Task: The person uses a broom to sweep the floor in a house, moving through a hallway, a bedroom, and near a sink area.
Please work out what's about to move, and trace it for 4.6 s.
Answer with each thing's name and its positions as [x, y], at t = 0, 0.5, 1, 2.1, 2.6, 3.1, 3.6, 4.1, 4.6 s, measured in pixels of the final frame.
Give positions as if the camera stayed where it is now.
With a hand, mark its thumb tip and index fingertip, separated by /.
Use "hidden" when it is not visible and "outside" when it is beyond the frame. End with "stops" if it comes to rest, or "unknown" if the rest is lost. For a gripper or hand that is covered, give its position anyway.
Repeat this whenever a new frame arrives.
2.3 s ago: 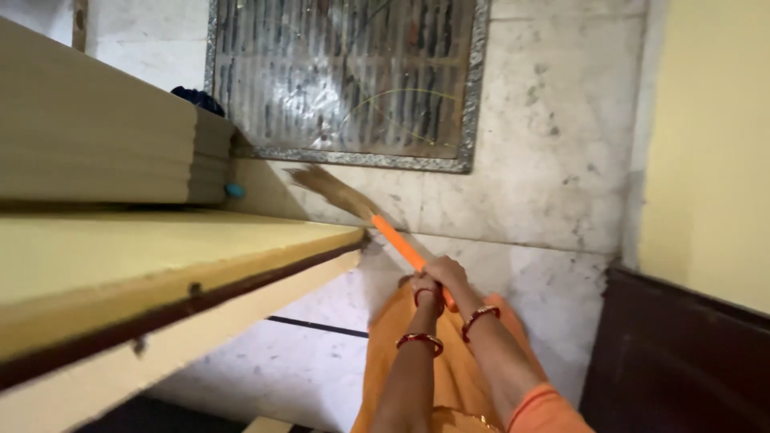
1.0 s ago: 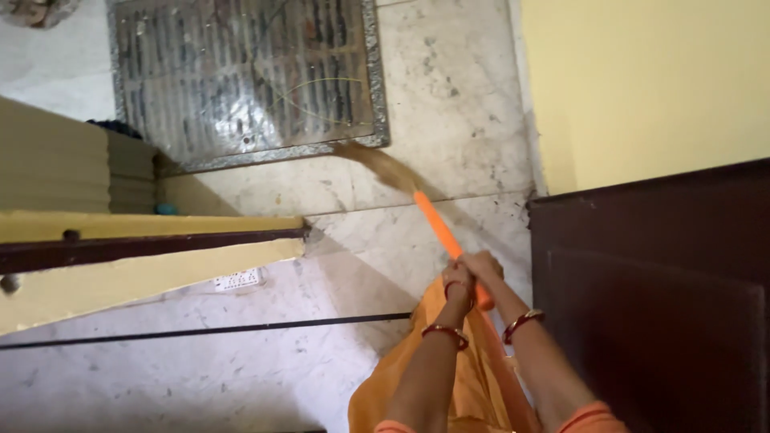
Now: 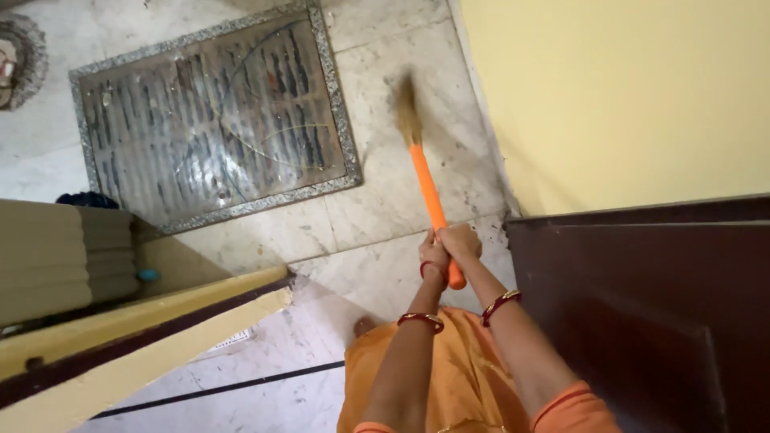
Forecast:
grass broom with orange handle: [421, 166] [430, 178] [355, 211] [377, 103] [339, 132] [305, 64] [350, 71] outside outside
left hand: [441, 231]/[438, 222] [399, 257]/[402, 239] [327, 265]/[333, 268] [357, 162]/[358, 167] [286, 165]/[293, 167] [285, 119]/[287, 122] [312, 109]/[315, 116] [325, 55]/[326, 60] [367, 37]/[373, 44]
right hand: [438, 232]/[448, 235] [401, 241]/[399, 252] [316, 252]/[316, 257] [353, 148]/[347, 158] [279, 146]/[269, 150] [272, 107]/[263, 115] [297, 84]/[287, 90] [312, 31]/[317, 51] [355, 43]/[362, 59]

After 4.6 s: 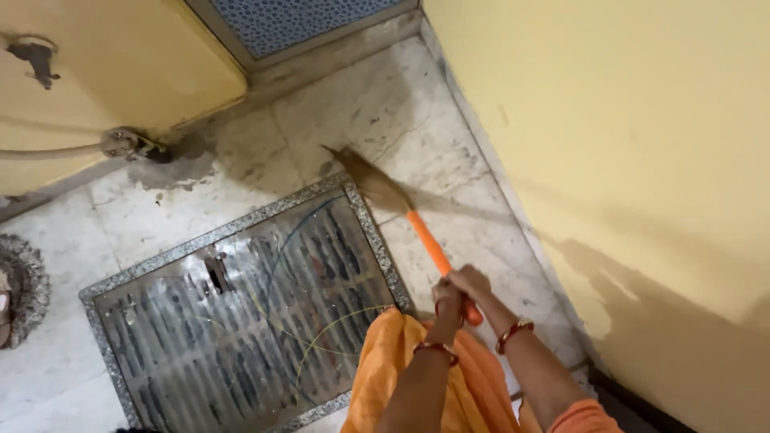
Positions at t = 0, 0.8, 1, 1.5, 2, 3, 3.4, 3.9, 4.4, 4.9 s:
grass broom with orange handle: [415, 220] [306, 218] [336, 179] [338, 145] [347, 160] [411, 353] [405, 248] [432, 295] [370, 167] [367, 144]
left hand: [459, 278]/[462, 275] [363, 249]/[360, 253] [374, 228]/[371, 229] [375, 228]/[364, 217] [362, 253]/[357, 242] [374, 383]/[374, 381] [390, 323]/[390, 321] [406, 327]/[406, 329] [356, 224]/[358, 227] [357, 200]/[361, 198]
right hand: [445, 281]/[452, 290] [345, 256]/[351, 262] [363, 230]/[368, 239] [363, 219]/[367, 230] [355, 246]/[358, 253] [373, 364]/[370, 362] [383, 311]/[379, 316] [398, 316]/[398, 321] [346, 210]/[344, 216] [358, 194]/[358, 204]

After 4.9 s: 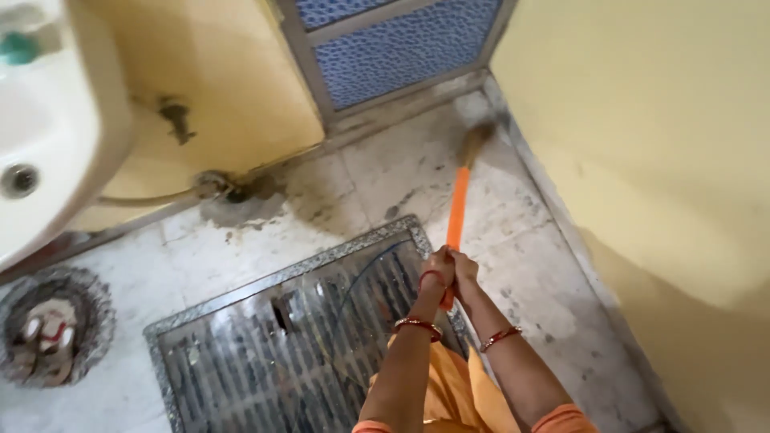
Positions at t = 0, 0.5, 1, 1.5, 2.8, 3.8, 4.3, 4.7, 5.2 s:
grass broom with orange handle: [460, 196] [342, 240] [179, 334] [295, 238] [193, 330] [389, 209] [353, 236] [223, 339] outside
left hand: [450, 250]/[449, 248] [367, 310]/[360, 302] [252, 356]/[243, 353] [337, 279]/[340, 292] [248, 363]/[242, 353] [404, 263]/[402, 262] [367, 305]/[359, 291] [291, 383]/[284, 375] outside/[187, 427]
right hand: [451, 245]/[446, 253] [355, 301]/[358, 308] [233, 362]/[241, 362] [328, 287]/[327, 294] [247, 370]/[255, 370] [398, 260]/[398, 267] [363, 303]/[369, 307] [276, 384]/[287, 381] outside/[199, 428]

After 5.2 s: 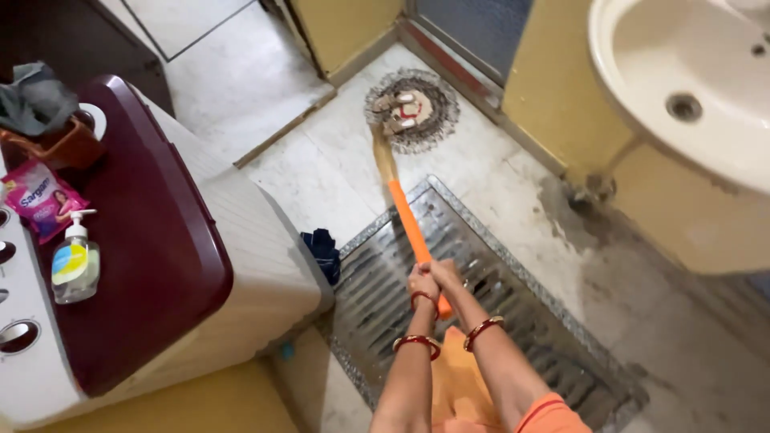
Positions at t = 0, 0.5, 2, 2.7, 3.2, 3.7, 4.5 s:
grass broom with orange handle: [402, 204] [338, 152] outside outside outside outside outside
left hand: [426, 262]/[427, 260] [376, 198]/[370, 197] [196, 5]/[200, 11] outside outside outside outside
right hand: [421, 263]/[425, 268] [371, 201]/[378, 207] [198, 7]/[209, 20] outside outside outside outside

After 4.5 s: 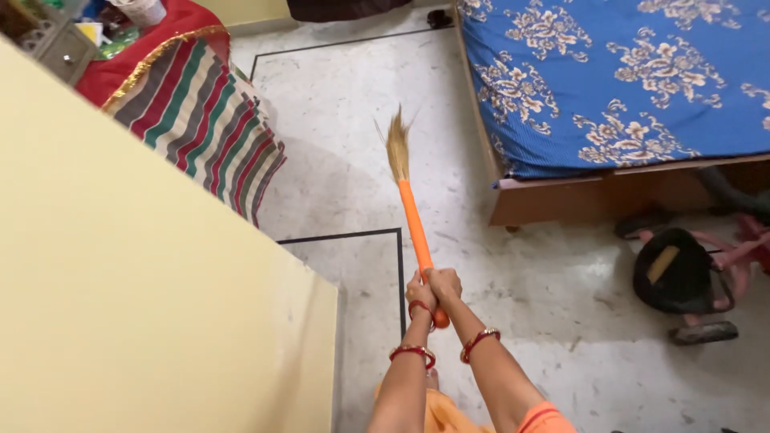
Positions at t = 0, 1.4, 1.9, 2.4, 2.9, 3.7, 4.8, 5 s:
grass broom with orange handle: [409, 204] [327, 71] [297, 65] [286, 94] [311, 51] [293, 47] [270, 39] [259, 25]
left hand: [432, 271]/[422, 267] [351, 109]/[350, 115] [321, 92]/[321, 98] [308, 107]/[313, 113] [309, 81]/[307, 84] [304, 59]/[307, 64] [282, 53]/[281, 59] [276, 44]/[271, 51]
right hand: [426, 271]/[429, 279] [350, 106]/[353, 118] [317, 92]/[322, 102] [308, 109]/[317, 117] [309, 81]/[312, 90] [302, 66]/[307, 77] [280, 56]/[285, 64] [274, 46]/[277, 54]

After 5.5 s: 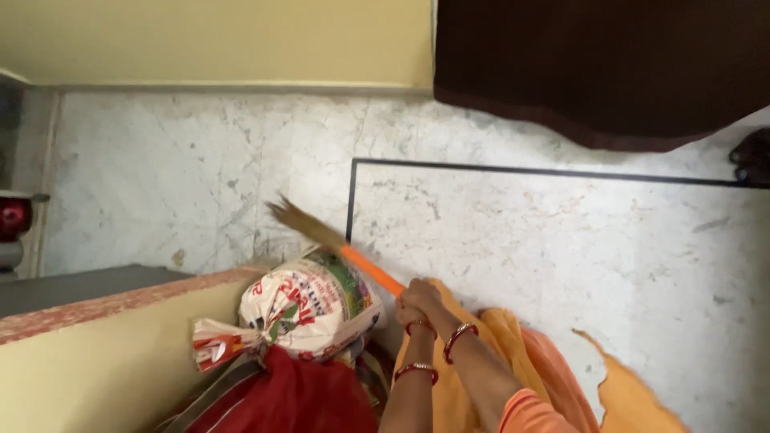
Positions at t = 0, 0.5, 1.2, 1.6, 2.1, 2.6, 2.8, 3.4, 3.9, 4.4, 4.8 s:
grass broom with orange handle: [354, 255] [327, 200] [415, 160] [496, 196] [590, 245] [530, 194] [543, 190] [651, 226] [597, 176] [618, 233] [668, 305]
left hand: [421, 282]/[410, 277] [381, 239]/[378, 234] [426, 227]/[425, 225] [482, 270]/[478, 271] [527, 314]/[525, 301] [490, 253]/[487, 245] [491, 259]/[490, 248] [546, 273]/[549, 246] [547, 225]/[540, 220] [529, 249]/[530, 239] [559, 269]/[561, 259]
right hand: [404, 293]/[413, 293] [371, 247]/[378, 250] [420, 233]/[420, 242] [480, 273]/[473, 278] [522, 312]/[510, 309] [490, 252]/[480, 257] [494, 259]/[482, 264] [539, 264]/[529, 260] [533, 226]/[520, 232] [529, 249]/[517, 246] [563, 276]/[556, 264]

